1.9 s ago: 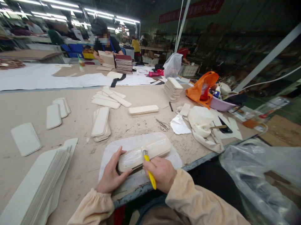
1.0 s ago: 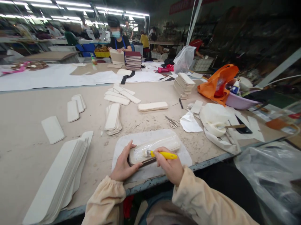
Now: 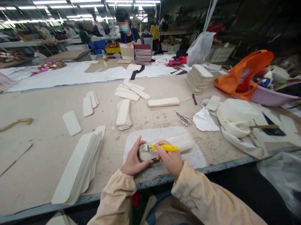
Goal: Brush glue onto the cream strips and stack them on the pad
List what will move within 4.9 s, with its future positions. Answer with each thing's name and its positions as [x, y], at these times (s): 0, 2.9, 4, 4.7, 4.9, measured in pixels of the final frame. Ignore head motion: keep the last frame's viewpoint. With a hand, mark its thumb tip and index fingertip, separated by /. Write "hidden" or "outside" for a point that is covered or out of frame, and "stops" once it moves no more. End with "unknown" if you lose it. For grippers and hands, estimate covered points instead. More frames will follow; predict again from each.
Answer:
yellow-handled glue brush: [160, 148] [232, 160] [210, 155] [188, 132] [188, 134]
cream strip: [73, 167] [76, 156] [199, 178] [175, 147] [175, 146]
left hand: [151, 161]/[140, 136] [76, 164]/[59, 161] [153, 177]/[151, 175] [146, 152]/[138, 144] [146, 152]/[141, 146]
right hand: [158, 144]/[157, 148] [227, 155]/[222, 150] [198, 156]/[205, 156] [181, 135]/[182, 132] [182, 135]/[183, 132]

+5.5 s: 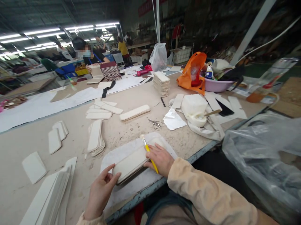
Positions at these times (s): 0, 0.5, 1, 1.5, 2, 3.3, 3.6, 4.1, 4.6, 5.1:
yellow-handled glue brush: [150, 154] [164, 142] [170, 128] [181, 119] [184, 117] [184, 119] [178, 120] [157, 103] [151, 104] [164, 112]
cream strip: [134, 162] [137, 158] [140, 153] [174, 157] [180, 152] [165, 150] [152, 139] [137, 114] [135, 112] [135, 112]
beige rounded backing board: hidden hidden [141, 154] [175, 157] [181, 152] [165, 150] [151, 139] [137, 114] stops
left hand: [121, 172]/[115, 166] [121, 172]/[115, 166] [131, 167]/[125, 153] [174, 159]/[171, 159] [187, 169]/[187, 167] [159, 162]/[159, 164] [138, 142]/[138, 148] [126, 114]/[122, 115] [122, 112]/[120, 112] [108, 159]/[108, 147]
right hand: [145, 165]/[147, 159] [160, 146]/[160, 142] [159, 137]/[166, 129] [173, 124]/[177, 121] [178, 121]/[181, 118] [176, 122]/[179, 120] [171, 122]/[175, 122] [152, 105]/[155, 103] [147, 105]/[149, 103] [157, 115]/[160, 113]

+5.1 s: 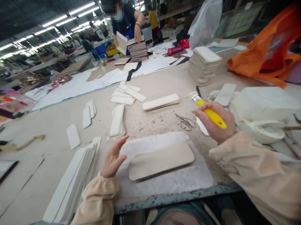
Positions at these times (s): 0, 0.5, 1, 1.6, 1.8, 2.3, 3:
yellow-handled glue brush: [209, 111] [191, 147] [205, 167] [144, 166] [153, 160] [200, 150] [172, 163]
left hand: [126, 153]/[127, 138] [142, 182]/[134, 155] [140, 180]/[130, 154] [140, 180]/[127, 152] [141, 179]/[128, 151] [140, 178]/[129, 152] [141, 178]/[131, 153]
right hand: [197, 113]/[201, 111] [186, 163]/[190, 153] [193, 168]/[191, 159] [140, 162]/[143, 166] [150, 157]/[152, 161] [194, 146]/[197, 148] [168, 158]/[171, 163]

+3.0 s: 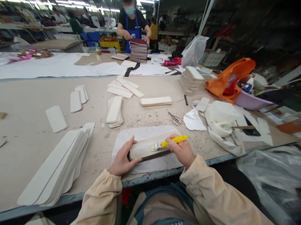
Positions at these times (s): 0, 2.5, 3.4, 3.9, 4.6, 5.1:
yellow-handled glue brush: [170, 142] [236, 140] [170, 146] [188, 144] [153, 151] [172, 152]
right hand: [168, 138]/[168, 143] [226, 134]/[220, 135] [167, 145]/[165, 144] [185, 141]/[183, 142] [151, 147]/[151, 150] [169, 150]/[168, 152]

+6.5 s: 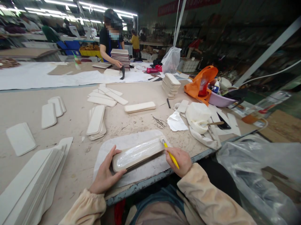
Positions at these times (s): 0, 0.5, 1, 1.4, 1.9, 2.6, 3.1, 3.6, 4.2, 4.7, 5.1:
yellow-handled glue brush: [170, 154] [171, 163] [138, 161] [143, 161] [159, 155] [168, 162] hidden hidden [184, 161] [178, 141] [167, 138]
cream strip: [20, 189] [20, 189] [20, 189] [20, 189] [20, 189] [20, 189] [21, 186] [15, 192] [159, 188] [148, 155] [142, 151]
left hand: [123, 167]/[115, 146] [123, 168]/[115, 146] [125, 171]/[111, 146] [125, 171]/[112, 145] [123, 169]/[113, 146] [126, 173]/[117, 147] [20, 186]/[3, 181] outside [146, 189]/[144, 195] [124, 164]/[119, 158] [119, 156]/[114, 153]
right hand: [167, 154]/[163, 152] [168, 162]/[165, 159] [135, 161]/[133, 160] [138, 162]/[135, 161] [156, 154]/[153, 154] [161, 163]/[159, 158] unknown

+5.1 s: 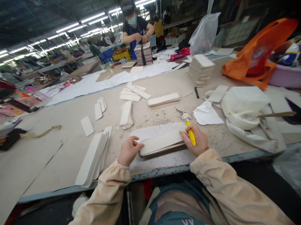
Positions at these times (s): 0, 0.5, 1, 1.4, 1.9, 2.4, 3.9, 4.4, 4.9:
yellow-handled glue brush: [190, 131] [190, 132] [159, 146] [191, 137] [195, 132] [204, 113] [222, 108] [224, 110] [223, 111]
cream strip: [162, 141] [161, 142] [162, 142] [164, 142] [163, 141] [172, 140] [216, 140] [213, 141] [211, 142]
beige rounded backing board: hidden hidden hidden hidden hidden [169, 139] [208, 140] [205, 142] [203, 143]
left hand: [143, 144]/[139, 140] [144, 144]/[142, 142] [145, 144]/[142, 142] [145, 144]/[142, 142] [144, 144]/[143, 140] [164, 141]/[163, 142] [202, 162]/[200, 157] [199, 162]/[197, 159] [198, 162]/[194, 158]
right hand: [181, 132]/[187, 131] [183, 133]/[186, 132] [154, 155]/[157, 149] [183, 140]/[185, 138] [185, 135]/[191, 132] [187, 117]/[200, 113] [211, 110]/[219, 108] [212, 111]/[219, 110] [212, 112]/[219, 112]

